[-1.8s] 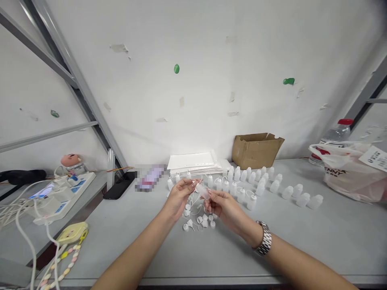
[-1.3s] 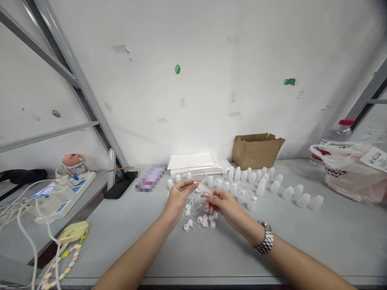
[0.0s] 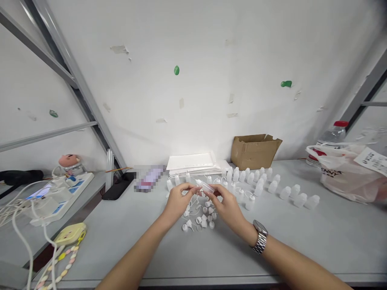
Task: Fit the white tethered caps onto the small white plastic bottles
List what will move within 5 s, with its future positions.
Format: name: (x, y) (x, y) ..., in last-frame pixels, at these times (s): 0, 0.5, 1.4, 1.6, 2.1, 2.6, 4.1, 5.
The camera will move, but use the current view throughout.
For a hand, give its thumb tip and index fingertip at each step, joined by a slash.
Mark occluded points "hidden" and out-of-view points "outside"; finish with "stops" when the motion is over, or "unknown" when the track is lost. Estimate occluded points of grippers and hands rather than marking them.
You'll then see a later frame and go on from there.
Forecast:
small white plastic bottle: (207, 188) (208, 186) (205, 193) (204, 191) (204, 195) stops
white tethered cap: (199, 184) (200, 180) (198, 188) (198, 185) (198, 189) (198, 188) (194, 189) (194, 190)
left hand: (200, 186)/(201, 193) (188, 176)/(193, 182) (196, 183)/(199, 182) (198, 183)/(199, 180) (198, 184)/(202, 184) (199, 185)/(201, 179) (187, 180)/(189, 178) (186, 181)/(188, 179)
right hand: (208, 192)/(205, 189) (209, 192)/(207, 185) (203, 193)/(205, 203) (206, 188)/(205, 199) (206, 190)/(204, 204) (205, 189)/(203, 203) (206, 187)/(203, 206) (204, 189)/(204, 207)

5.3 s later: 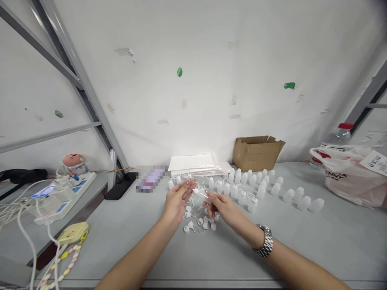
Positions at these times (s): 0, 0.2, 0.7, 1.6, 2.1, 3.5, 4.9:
small white plastic bottle: (204, 195) (204, 195) (204, 195) (205, 194) (205, 193) (281, 209) (262, 200)
white tethered cap: (196, 191) (197, 191) (198, 191) (198, 189) (199, 189) (275, 207) (264, 195)
left hand: (189, 181)/(190, 180) (189, 183)/(189, 182) (195, 182)/(194, 182) (195, 180)/(198, 184) (194, 178)/(203, 184) (198, 191)/(199, 190) (198, 207)/(198, 212)
right hand: (206, 189)/(208, 208) (206, 191)/(207, 208) (208, 193)/(211, 209) (208, 192)/(211, 206) (207, 191)/(209, 204) (268, 210)/(279, 218) (314, 207)/(317, 202)

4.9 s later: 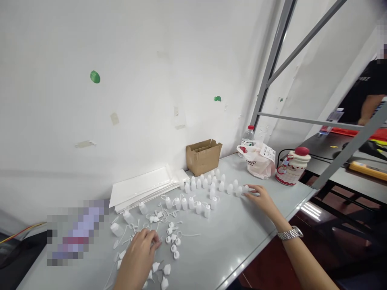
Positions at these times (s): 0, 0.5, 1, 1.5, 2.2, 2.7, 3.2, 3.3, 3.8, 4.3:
small white plastic bottle: (247, 189) (223, 180) (160, 217) (153, 233) (162, 227) (158, 227) (153, 237) (152, 238) (150, 243) (153, 246)
white tethered cap: hidden (153, 225) (152, 221) (150, 226) (159, 224) (158, 222) (154, 230) (154, 231) (152, 233) (155, 237)
left hand: (157, 240)/(158, 245) (154, 228)/(155, 224) (147, 220)/(151, 215) (150, 219)/(149, 220) (157, 219)/(160, 212) (154, 219)/(161, 214) (150, 226)/(159, 224) (151, 227)/(159, 223) (149, 226)/(156, 222) (155, 231)/(158, 225)
right hand: (244, 192)/(245, 186) (227, 183)/(226, 178) (165, 221)/(166, 220) (159, 239)/(159, 237) (167, 231)/(164, 226) (165, 235)/(161, 229) (165, 243)/(158, 234) (166, 243)/(158, 234) (163, 243)/(155, 235) (161, 244)/(158, 244)

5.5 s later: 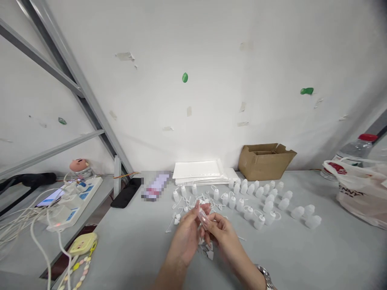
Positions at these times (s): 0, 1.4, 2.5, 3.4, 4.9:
small white plastic bottle: (203, 216) (207, 219) (206, 225) (206, 223) (203, 232)
white tethered cap: (200, 209) (200, 214) (201, 215) (203, 211) (196, 222)
left hand: (199, 203)/(207, 206) (200, 210)/(204, 208) (199, 208)/(209, 208) (198, 212)/(208, 211) (191, 217)/(190, 208)
right hand: (204, 216)/(205, 226) (203, 222)/(202, 220) (209, 220)/(204, 238) (213, 217)/(207, 234) (199, 235)/(204, 245)

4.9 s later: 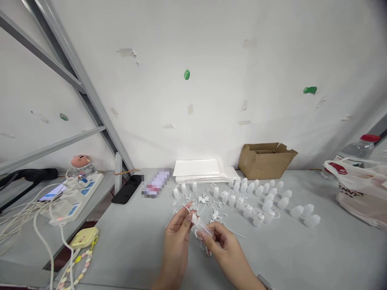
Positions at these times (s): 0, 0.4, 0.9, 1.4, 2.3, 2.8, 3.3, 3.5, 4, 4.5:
small white plastic bottle: (203, 229) (205, 227) (204, 225) (204, 224) (203, 234) (205, 228) (201, 232) (201, 235) (204, 240) (207, 227)
white tethered cap: (195, 219) (196, 218) (194, 217) (194, 217) (196, 224) (195, 222) (193, 229) (191, 233) (193, 235) (200, 221)
left hand: (191, 214)/(190, 205) (195, 216)/(198, 212) (194, 215)/(196, 213) (194, 216)/(195, 212) (197, 222)/(197, 222) (197, 231)/(199, 216) (194, 224)/(199, 226) (192, 221)/(194, 225) (182, 208)/(183, 208) (177, 207)/(190, 206)
right hand: (199, 232)/(203, 241) (201, 233)/(203, 234) (203, 226)/(203, 230) (205, 226)/(203, 226) (206, 233)/(202, 248) (207, 221)/(207, 236) (204, 235)/(200, 235) (203, 239)/(200, 238) (208, 228)/(211, 250) (213, 227)/(212, 241)

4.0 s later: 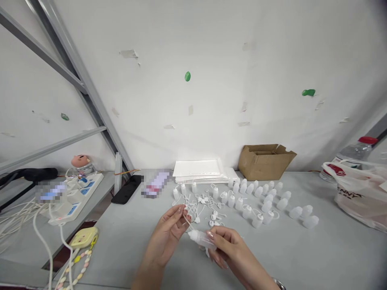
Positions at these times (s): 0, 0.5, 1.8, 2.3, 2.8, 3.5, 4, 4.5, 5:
small white plastic bottle: (204, 239) (207, 227) (207, 228) (204, 228) (204, 230) (207, 232) (282, 241) (291, 233) (285, 225)
white tethered cap: (193, 234) (199, 221) (200, 221) (198, 221) (197, 223) (199, 223) (281, 234) (285, 226) (275, 216)
left hand: (182, 208)/(183, 208) (177, 207)/(190, 206) (188, 218)/(194, 210) (186, 209)/(192, 207) (193, 214)/(198, 213) (190, 213)/(193, 212) (203, 235)/(203, 224) (200, 236)/(201, 232) (205, 240)/(206, 229)
right hand: (208, 228)/(211, 249) (212, 226)/(212, 241) (212, 236)/(209, 239) (211, 234)/(207, 240) (209, 232)/(205, 240) (210, 226)/(206, 239) (280, 243)/(270, 240) (280, 232)/(284, 231) (300, 217)/(312, 216)

